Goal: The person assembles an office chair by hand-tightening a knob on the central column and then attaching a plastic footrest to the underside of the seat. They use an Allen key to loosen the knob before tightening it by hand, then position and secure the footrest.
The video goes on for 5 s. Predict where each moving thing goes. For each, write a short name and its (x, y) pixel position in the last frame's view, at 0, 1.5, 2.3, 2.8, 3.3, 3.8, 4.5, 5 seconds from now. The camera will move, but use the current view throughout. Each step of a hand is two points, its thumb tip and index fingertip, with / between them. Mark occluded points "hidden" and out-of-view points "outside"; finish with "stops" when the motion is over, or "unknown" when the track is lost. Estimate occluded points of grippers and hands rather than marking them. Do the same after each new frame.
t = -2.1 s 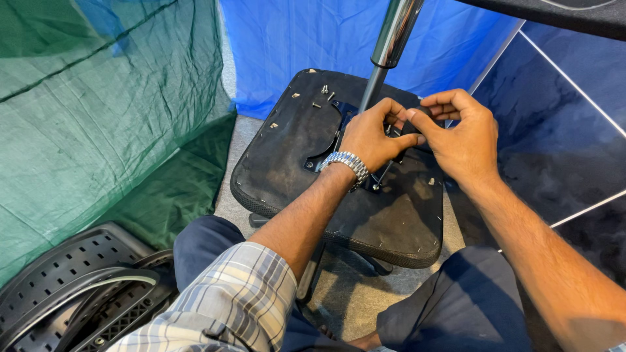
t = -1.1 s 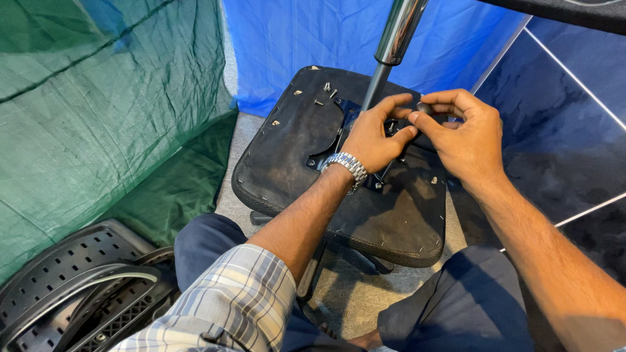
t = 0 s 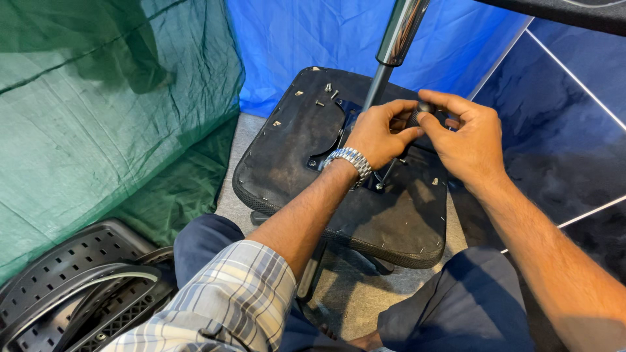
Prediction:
left hand: (421, 132)/(417, 105) (421, 138)/(410, 119) (420, 134)/(408, 117) (414, 136)/(412, 106) (421, 136)/(401, 92) (422, 142)/(407, 124) (419, 138)/(406, 118) (419, 133)/(411, 113)
right hand: (419, 114)/(420, 93) (419, 118)/(434, 91) (410, 119)/(426, 93) (418, 117)/(414, 104) (414, 114)/(421, 101) (410, 116)/(427, 100) (413, 115)/(429, 97) (415, 115)/(419, 94)

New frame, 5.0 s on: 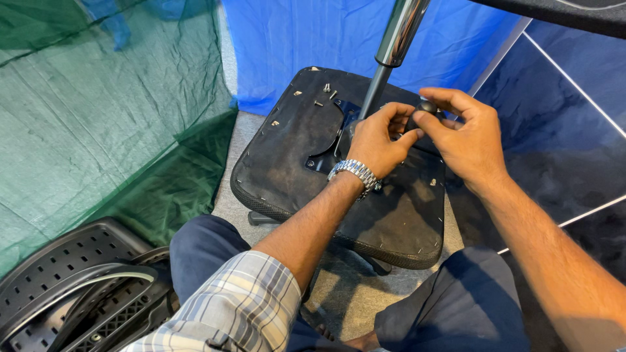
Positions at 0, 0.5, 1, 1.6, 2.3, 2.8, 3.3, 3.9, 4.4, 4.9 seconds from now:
left hand: (420, 133)/(412, 113) (418, 128)/(414, 98) (428, 140)/(410, 118) (424, 135)/(414, 119) (425, 141)/(416, 122) (422, 136)/(414, 115) (423, 129)/(418, 100) (424, 130)/(422, 107) (428, 137)/(415, 116) (425, 137)/(415, 118)
right hand: (417, 115)/(421, 93) (424, 116)/(421, 96) (420, 112)/(430, 101) (418, 117)/(433, 97) (414, 116)/(434, 100) (422, 115)/(426, 93) (427, 116)/(427, 97) (427, 113)/(433, 103) (419, 115)/(428, 104) (420, 114)/(434, 99)

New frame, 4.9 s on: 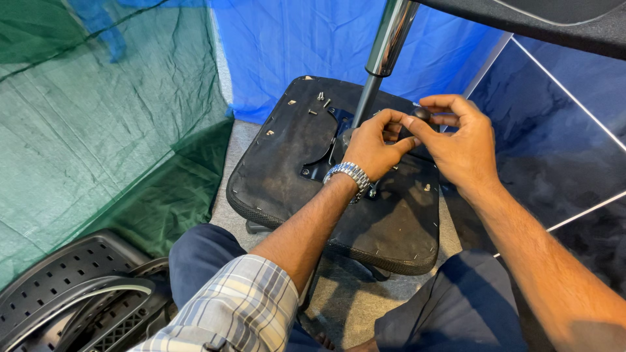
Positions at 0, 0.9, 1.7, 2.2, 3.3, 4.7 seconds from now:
black-handled screwdriver: (403, 143) (404, 144) (406, 144) (407, 145) (400, 152) (396, 164)
left hand: (417, 143)/(407, 125) (417, 145)/(408, 127) (422, 150)/(408, 128) (415, 147)/(417, 124) (409, 164)/(406, 133) (377, 205)/(372, 195)
right hand: (411, 122)/(424, 107) (404, 126)/(430, 101) (412, 120)/(431, 99) (420, 122)/(429, 94) (406, 139)/(416, 108) (394, 165)/(412, 120)

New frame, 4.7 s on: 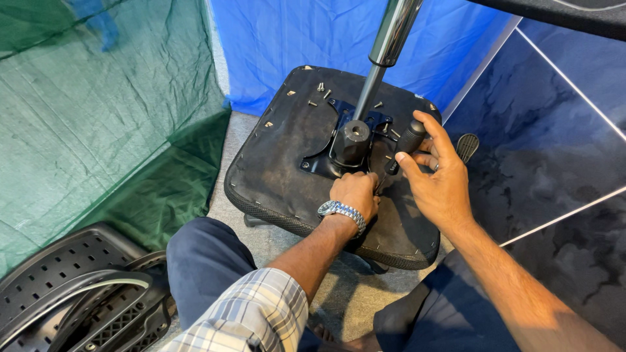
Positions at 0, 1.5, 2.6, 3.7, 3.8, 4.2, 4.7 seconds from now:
black-handled screwdriver: (399, 158) (381, 199) (367, 187) (350, 183) stops
left hand: (378, 199)/(373, 189) (302, 142)/(301, 138) (272, 164)/(249, 139) (275, 175)/(243, 151) (274, 175)/(242, 149) (302, 174)/(270, 133) (310, 159)/(267, 123)
right hand: (397, 159)/(417, 112) (402, 178)/(399, 183) (391, 174)/(395, 181) (381, 184)/(408, 157) (380, 186)/(409, 155) (363, 180)/(401, 148) (335, 160)/(380, 126)

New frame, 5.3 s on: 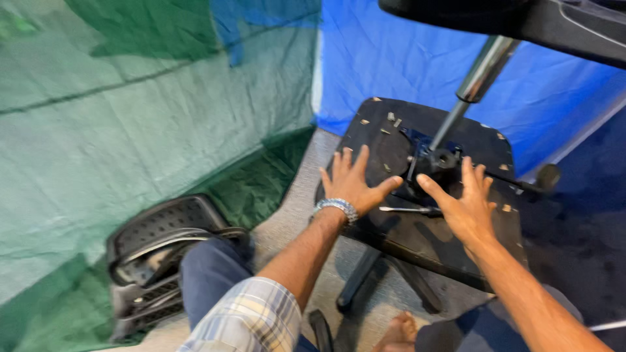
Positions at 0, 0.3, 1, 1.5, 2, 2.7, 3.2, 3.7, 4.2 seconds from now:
left hand: (400, 183)/(362, 146) (383, 185)/(342, 146) (328, 201)/(286, 164) (281, 213)/(243, 190) (202, 235)/(168, 217) (74, 270)/(72, 276) (50, 289)/(95, 289) (87, 278)/(115, 288) (107, 297)/(127, 308)
right hand: (421, 182)/(468, 159) (407, 186)/(452, 165) (359, 205)/(408, 178) (332, 219)/(359, 203) (266, 229)/(288, 210) (208, 228)/(239, 222) (208, 215)/(232, 228) (218, 214)/(241, 225) (227, 232)/(251, 238)

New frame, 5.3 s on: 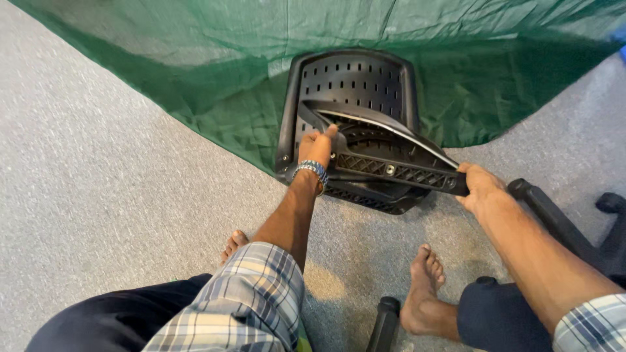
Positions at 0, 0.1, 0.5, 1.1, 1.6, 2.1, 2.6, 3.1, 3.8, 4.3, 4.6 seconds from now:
black plastic loop armrest with lattice bar: (386, 156) (394, 153) (435, 176) (491, 249) (561, 343) outside outside outside outside outside outside
left hand: (336, 124)/(324, 141) (340, 131)/(330, 136) (354, 171)/(313, 112) (400, 256)/(376, 221) outside/(399, 280) outside/(465, 339) outside/(480, 341) outside outside outside outside
right hand: (461, 165)/(465, 167) (469, 161)/(474, 163) (520, 147)/(529, 150) (577, 154)/(587, 157) outside outside outside outside outside outside outside

